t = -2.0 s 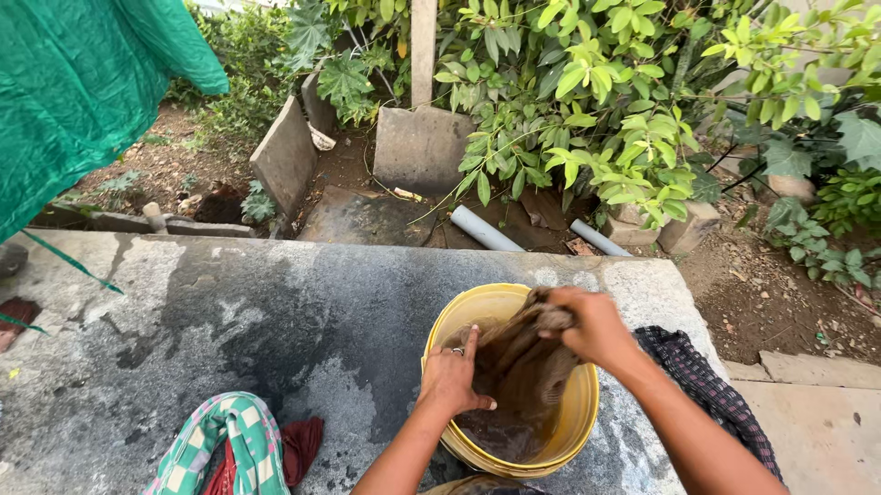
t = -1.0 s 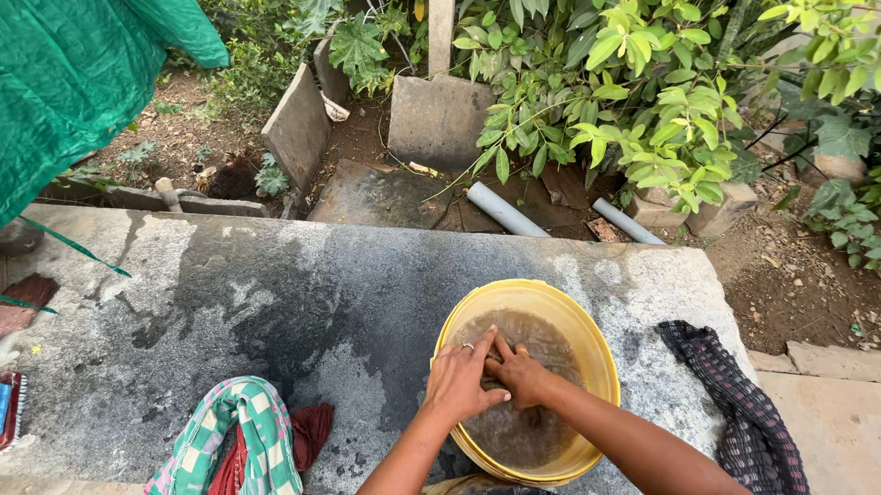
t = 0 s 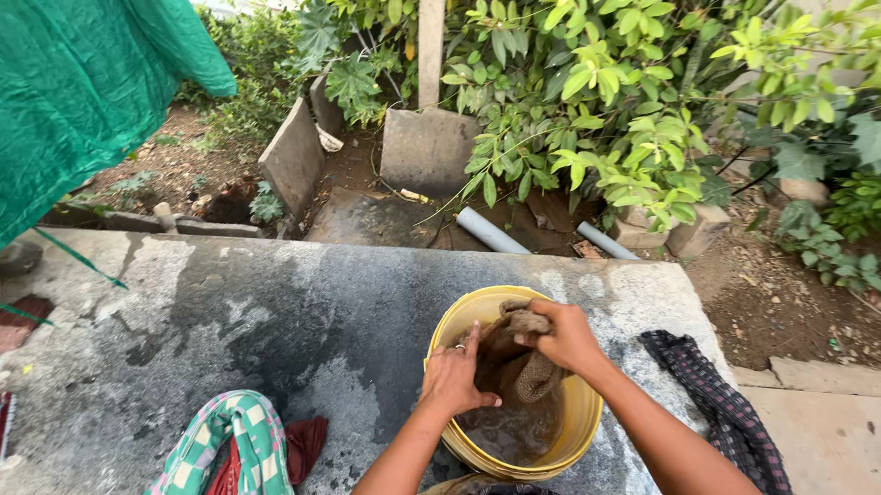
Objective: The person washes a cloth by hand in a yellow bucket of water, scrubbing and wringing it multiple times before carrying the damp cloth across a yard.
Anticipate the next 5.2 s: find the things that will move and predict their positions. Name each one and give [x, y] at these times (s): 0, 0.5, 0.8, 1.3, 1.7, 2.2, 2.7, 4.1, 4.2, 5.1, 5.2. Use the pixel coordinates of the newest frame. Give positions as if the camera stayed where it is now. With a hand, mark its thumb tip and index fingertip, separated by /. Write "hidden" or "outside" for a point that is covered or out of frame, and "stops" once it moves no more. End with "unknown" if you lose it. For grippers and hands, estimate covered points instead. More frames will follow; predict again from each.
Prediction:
brown knitted cloth: [520, 357] [569, 320] [511, 365] [506, 376] [523, 357] stops
left hand: [498, 410]/[469, 321] [497, 410]/[479, 342] [478, 371]/[478, 368] [483, 392]/[470, 371] [494, 369]/[470, 343] [489, 344]/[478, 348] [486, 345]/[485, 343] [497, 321]/[492, 325] [500, 328]/[498, 324] [514, 337]/[498, 338] [508, 335]/[494, 332]
right hand: [517, 342]/[522, 318] [602, 284]/[623, 276] [511, 344]/[522, 325] [514, 360]/[510, 341] [534, 327]/[549, 315] [548, 319]/[565, 313] [550, 316]/[567, 310] [555, 316]/[567, 313] [559, 314]/[571, 312] [542, 328]/[558, 321] [543, 328]/[557, 320]

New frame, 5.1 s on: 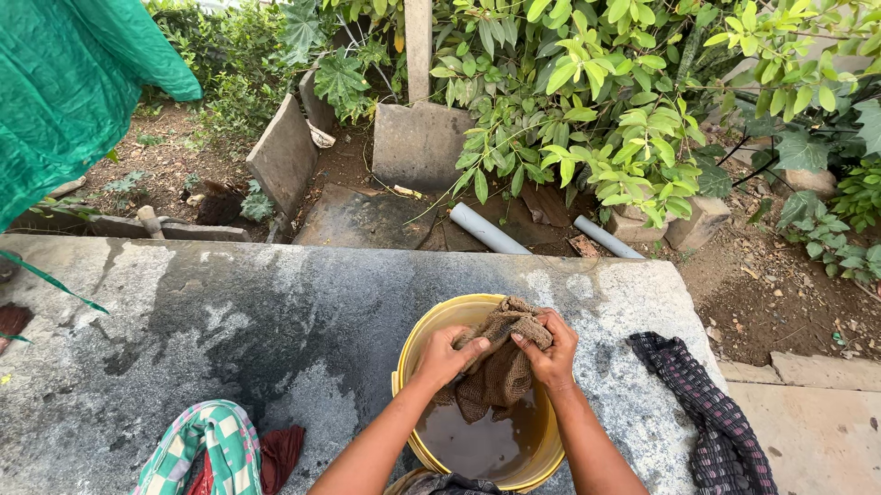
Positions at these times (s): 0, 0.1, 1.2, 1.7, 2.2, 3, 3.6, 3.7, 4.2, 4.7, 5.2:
left hand: [486, 342]/[471, 343] [480, 340]/[467, 336] [480, 339]/[480, 321] [477, 331]/[469, 341] [461, 334]/[456, 332] [471, 335]/[463, 312] [480, 337]/[466, 332] [480, 337]/[467, 325] [470, 331]/[459, 321] [466, 350]/[454, 331] [474, 354]/[451, 355]
right hand: [514, 333]/[530, 325] [514, 332]/[529, 325] [500, 339]/[515, 326] [491, 354]/[506, 339] [549, 315]/[559, 311] [542, 318]/[552, 314] [519, 327]/[527, 318] [521, 325]/[530, 318] [528, 321]/[537, 317] stops

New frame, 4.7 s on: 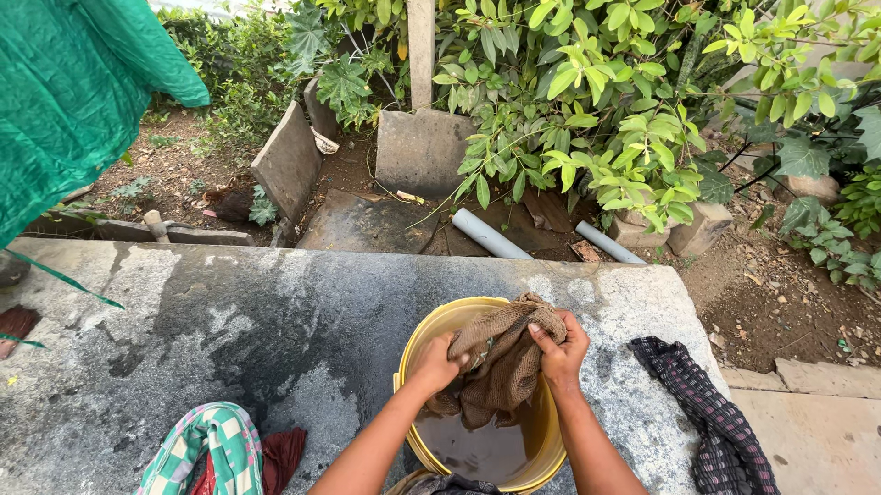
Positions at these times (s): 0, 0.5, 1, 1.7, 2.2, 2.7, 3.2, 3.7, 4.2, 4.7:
brown knitted cloth: [500, 357] [502, 361] [499, 360] [493, 358] [465, 363] [470, 379] [480, 350] [471, 377] [477, 368] [491, 351]
left hand: [466, 355]/[454, 335] [474, 359]/[451, 359] [470, 366]/[470, 352] [454, 369]/[444, 329] [446, 414]/[435, 386] [439, 426]/[429, 403] [448, 425]/[431, 399] [451, 423]/[433, 404] [471, 421]/[431, 323] [521, 368]/[498, 306]
right hand: [533, 326]/[541, 319] [532, 326]/[542, 319] [533, 325]/[543, 317] [524, 325]/[534, 320] [487, 399]/[454, 366] [471, 374]/[463, 369] [482, 337]/[490, 311] [470, 390]/[456, 363] [476, 356]/[486, 338] [456, 293]/[477, 252]

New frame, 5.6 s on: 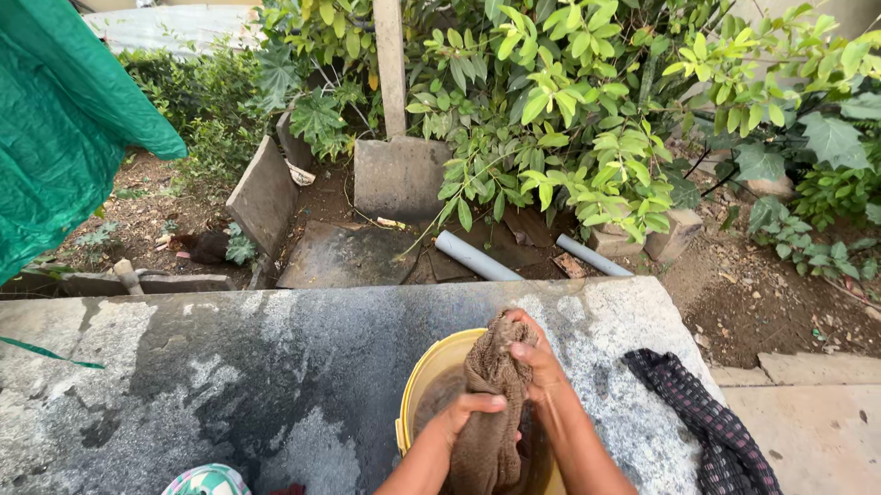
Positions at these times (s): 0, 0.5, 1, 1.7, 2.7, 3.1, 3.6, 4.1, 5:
brown knitted cloth: [491, 399] [484, 405] [483, 421] [482, 419] [469, 379] [530, 372] [520, 380] [522, 356] [455, 361]
left hand: [495, 401]/[517, 399] [520, 407]/[479, 376] [483, 418]/[507, 408] [514, 398]/[474, 366] [504, 391]/[481, 359] [543, 404]/[514, 318] [504, 376]/[539, 325] [511, 435]/[513, 372] [485, 374]/[476, 357]
right hand: [514, 352]/[505, 324] [459, 371]/[478, 340] [516, 394]/[478, 340] [465, 364]/[478, 353] [461, 422]/[487, 364] [478, 419]/[471, 380] [499, 448]/[480, 417] [491, 385]/[495, 349] [475, 437]/[516, 368]

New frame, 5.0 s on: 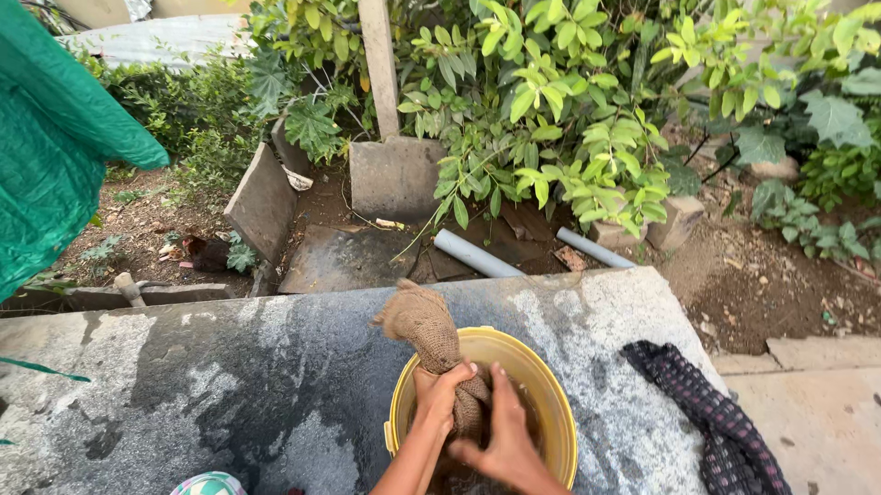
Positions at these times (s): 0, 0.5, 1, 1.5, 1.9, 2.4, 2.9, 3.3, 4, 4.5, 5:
brown knitted cloth: [443, 357] [492, 324] [551, 359] [517, 350] [515, 366] [499, 379] [546, 391] [520, 436] [521, 486] [530, 478] [483, 434]
left hand: [473, 369]/[464, 352] [525, 407]/[516, 369] [532, 407]/[528, 370] [475, 399]/[510, 351] [519, 412]/[472, 345] [517, 416]/[466, 365] [527, 451]/[525, 389] [507, 458]/[522, 422] outside/[549, 460] outside/[539, 487] outside
right hand: [465, 432]/[504, 362] [479, 422]/[486, 363] [481, 424]/[470, 399] [511, 385]/[501, 346] [495, 347]/[500, 324] [483, 361]/[492, 350] [538, 418]/[547, 409] outside/[570, 405] outside/[574, 491] [532, 409]/[530, 434] [523, 424]/[502, 437]

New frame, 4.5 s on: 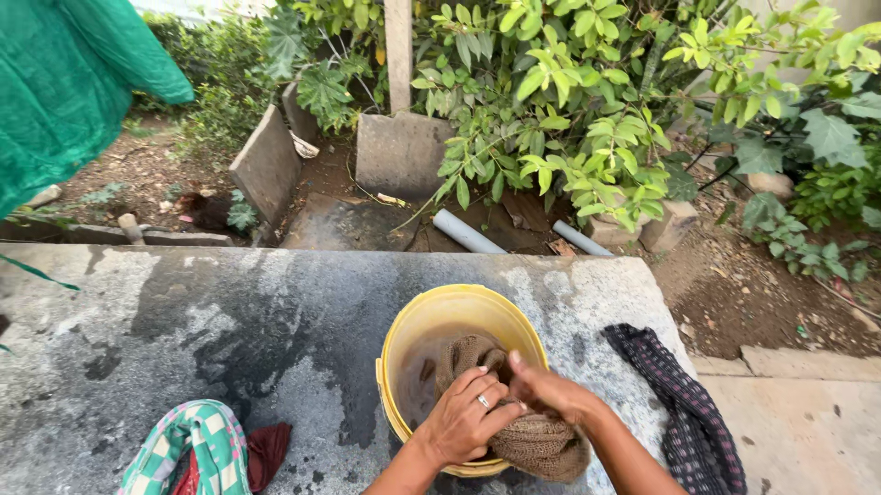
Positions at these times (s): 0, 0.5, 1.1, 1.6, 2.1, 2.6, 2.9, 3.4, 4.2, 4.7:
brown knitted cloth: [512, 412] [472, 374] [467, 386] [457, 395] [463, 384] [465, 393] [464, 390] [455, 393] [482, 385] [472, 392]
left hand: [496, 424]/[520, 409] [515, 437]/[529, 435] [460, 379]/[463, 385] [459, 405]/[485, 407] [470, 405]/[502, 408] [501, 393]/[508, 400] [435, 382]/[451, 385] [429, 384]/[474, 387] [483, 398]/[503, 411] [465, 401]/[484, 396]
right hand: [520, 358]/[515, 384] [509, 375]/[488, 388] [473, 365]/[487, 368] [514, 345]/[507, 399] [506, 331]/[472, 353] [443, 364]/[451, 341] [439, 362]/[458, 348] [459, 332]/[469, 334] [477, 342]/[465, 345] [452, 352]/[472, 343]

